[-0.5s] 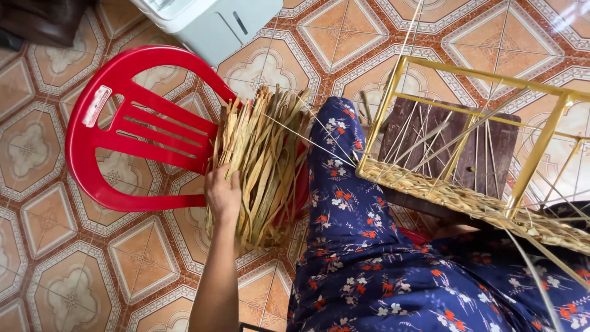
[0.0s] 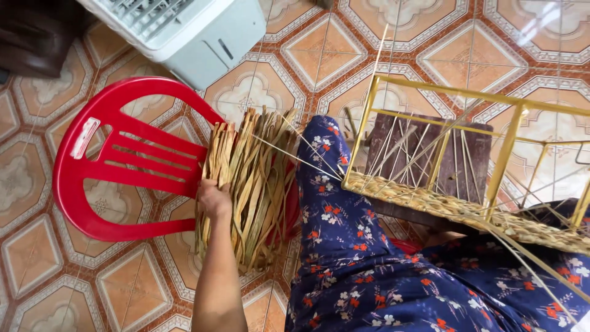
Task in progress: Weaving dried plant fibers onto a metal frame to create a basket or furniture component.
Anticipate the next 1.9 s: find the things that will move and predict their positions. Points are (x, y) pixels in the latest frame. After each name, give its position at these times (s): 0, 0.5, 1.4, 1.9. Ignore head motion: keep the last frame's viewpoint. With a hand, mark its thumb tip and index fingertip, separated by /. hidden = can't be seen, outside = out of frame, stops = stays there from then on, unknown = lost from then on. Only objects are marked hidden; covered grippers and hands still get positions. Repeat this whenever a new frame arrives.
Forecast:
dried plant fiber strand: (220, 173) (209, 164) (418, 300) (453, 193)
left hand: (225, 182)/(214, 180) (211, 186)/(215, 181) (336, 179)/(344, 178) (343, 169)/(358, 166)

